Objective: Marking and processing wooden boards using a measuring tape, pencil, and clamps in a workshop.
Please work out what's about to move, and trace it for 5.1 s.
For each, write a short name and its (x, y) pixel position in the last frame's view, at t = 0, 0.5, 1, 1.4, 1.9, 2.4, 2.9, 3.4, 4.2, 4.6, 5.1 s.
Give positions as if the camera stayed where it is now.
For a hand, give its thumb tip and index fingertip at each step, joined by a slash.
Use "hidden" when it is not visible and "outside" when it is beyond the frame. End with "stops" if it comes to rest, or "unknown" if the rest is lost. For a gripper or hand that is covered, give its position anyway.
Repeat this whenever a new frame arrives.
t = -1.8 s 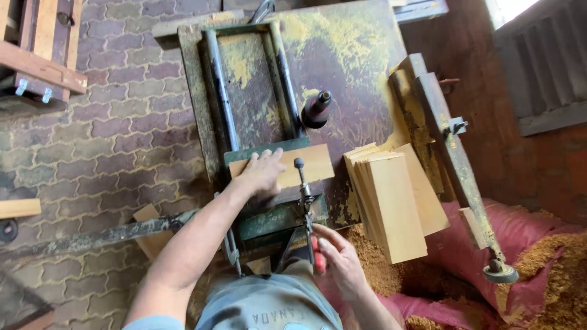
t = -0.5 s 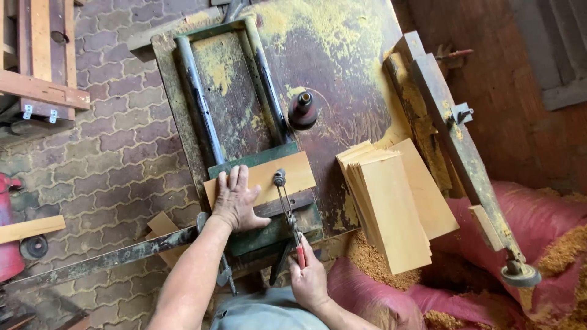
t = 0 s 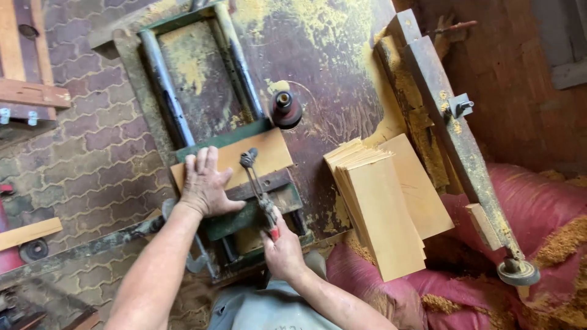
green sliding carriage with toggle clamp: (240, 185) (233, 175) (236, 171) (236, 167) (235, 163) (235, 157) (231, 156) (231, 153) (230, 149) stops
light wooden board: (233, 165) (227, 153) (228, 148) (226, 144) (225, 141) (225, 136) (223, 134) (221, 131) (220, 129) stops
left hand: (241, 206)/(227, 177) (236, 195)/(221, 165) (238, 191)/(223, 160) (236, 189)/(222, 159) (236, 185)/(222, 153) (236, 180)/(222, 149) (233, 178)/(220, 146) (232, 175)/(218, 144) (231, 172)/(218, 140) (232, 171)/(218, 139) (231, 168)/(218, 135)
right hand: (263, 234)/(273, 204) (258, 223)/(267, 192) (262, 216)/(262, 195) (260, 213)/(260, 193) (258, 208)/(259, 187) (260, 203)/(260, 186) (256, 200)/(255, 184) (255, 199)/(256, 180) (256, 194)/(256, 180) (256, 194)/(254, 174) (255, 191)/(253, 169)

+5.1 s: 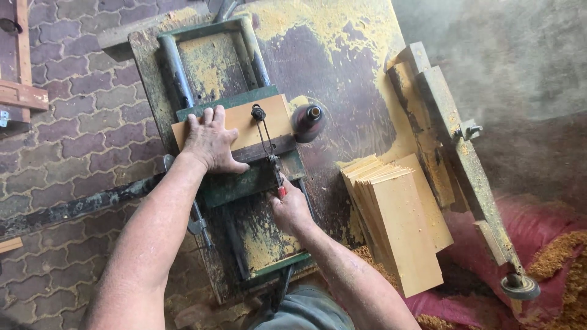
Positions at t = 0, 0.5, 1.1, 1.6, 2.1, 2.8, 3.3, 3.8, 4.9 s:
green sliding carriage with toggle clamp: (242, 150) (232, 126) (228, 119) (212, 122) (226, 110) (226, 110) (226, 110) (226, 110) (236, 92)
light wooden board: (233, 127) (226, 101) (219, 95) (214, 93) (124, 12) (381, 233) (449, 229) (441, 267) hidden
light wooden board: (430, 204) (430, 204) (430, 204) (430, 204) (430, 204) (422, 225) (581, 291) hidden (397, 249)
left hand: (243, 171)/(230, 138) (235, 142)/(222, 108) (236, 135)/(219, 103) (215, 101)/(192, 87) (123, 31)/(129, 31) (375, 240)/(375, 235) (449, 243)/(443, 244) (448, 278)/(429, 247) outside
right hand: (270, 195)/(267, 173) (256, 160)/(261, 155) (260, 157)/(268, 154) (245, 132)/(237, 139) (255, 209)/(251, 191) (431, 258)/(427, 251) outside unknown

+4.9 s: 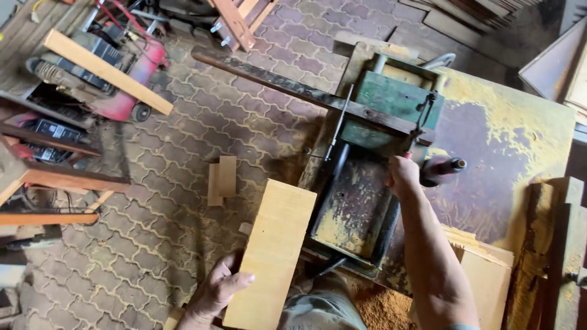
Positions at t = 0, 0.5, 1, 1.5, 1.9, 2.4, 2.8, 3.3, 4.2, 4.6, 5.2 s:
green sliding carriage with toggle clamp: (394, 112) (359, 179) (345, 197) (351, 196) (351, 196) (347, 193) (351, 193) (359, 179) (361, 177) (362, 174) (363, 172)
light wooden board: (271, 257) (264, 173) (333, 160) (363, 178) (364, 178) (364, 175) (366, 176) (375, 161) (377, 160) stops
left hand: (251, 276)/(264, 258) (251, 183)/(250, 187) (332, 149)/(327, 149) (356, 167)/(354, 171) (344, 178)/(345, 168) (333, 205)/(348, 171) (330, 199)/(347, 171) (337, 186)/(350, 160) (339, 183)/(352, 157) stops
right hand: (394, 158)/(396, 168) (356, 231)/(356, 233) (348, 272)/(354, 267) (406, 218)/(421, 214) (399, 211)/(403, 206) (346, 241)/(361, 240) (356, 241)/(366, 231) (367, 225)/(371, 217) (368, 219)/(368, 215) stops

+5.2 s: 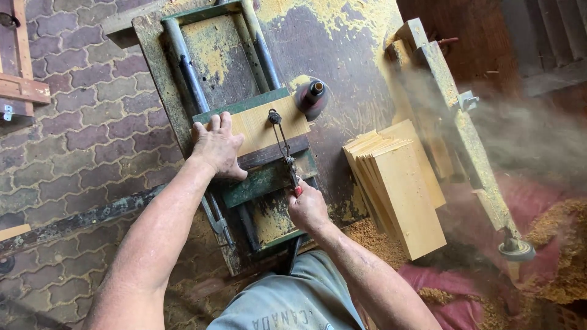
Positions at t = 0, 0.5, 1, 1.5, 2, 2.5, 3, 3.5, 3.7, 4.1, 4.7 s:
green sliding carriage with toggle clamp: (257, 152) (256, 149) (256, 148) (255, 147) (255, 145) (255, 143) (254, 142) (255, 141) (253, 139) stops
light wooden board: (255, 127) (255, 124) (254, 121) (255, 121) (254, 120) (255, 118) (254, 117) (254, 116) (252, 114) stops
left hand: (241, 179)/(234, 144) (242, 177)/(232, 143) (240, 175)/(231, 142) (241, 173)/(233, 139) (240, 172)/(232, 137) (241, 171)/(233, 136) (240, 170)/(233, 135) (239, 168)/(233, 133) (239, 166)/(233, 132) stops
right hand: (291, 191)/(291, 186) (290, 188)/(289, 183) (289, 186)/(289, 181) (289, 186)/(291, 185) (289, 184)/(291, 181) (290, 183)/(291, 180) (289, 181)/(290, 176) (290, 178)/(288, 169) (290, 180)/(289, 171) (289, 178)/(292, 170) (288, 175)/(289, 163)

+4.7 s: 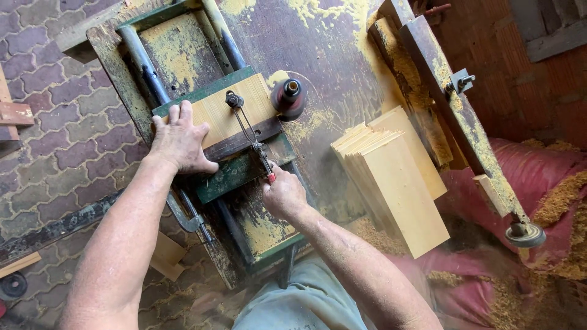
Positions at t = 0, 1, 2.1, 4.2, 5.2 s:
green sliding carriage with toggle clamp: (225, 140) (226, 139) (214, 103) (215, 121) (215, 121)
light wooden board: (219, 113) (215, 112) (190, 76) hidden hidden
left hand: (213, 170)/(202, 134) (212, 167)/(201, 132) (197, 91)/(163, 86) outside outside
right hand: (265, 178)/(266, 165) (263, 174)/(262, 159) (256, 146)/(262, 138) (316, 207)/(300, 198) (236, 278)/(243, 270)

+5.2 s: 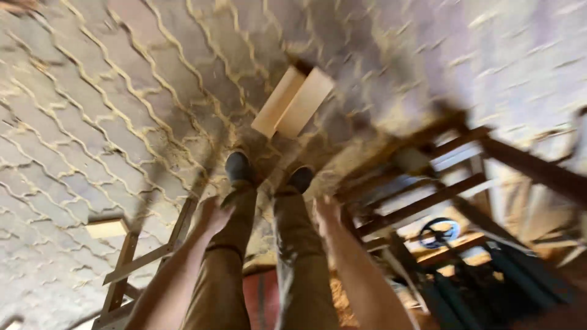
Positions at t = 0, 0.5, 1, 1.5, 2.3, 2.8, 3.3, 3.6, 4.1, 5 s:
light wooden board with grooved end: (277, 103) (277, 103) (270, 160) outside outside outside outside outside outside outside
light wooden board with a knot: (305, 103) (333, 160) (291, 202) (398, 307) outside outside outside outside outside outside
left hand: (233, 206)/(219, 197) (289, 181)/(288, 170) (248, 196)/(249, 181) outside outside outside outside outside outside outside
right hand: (317, 198)/(321, 195) (310, 163)/(337, 177) (292, 203)/(296, 201) (383, 318)/(381, 273) outside outside outside outside outside outside

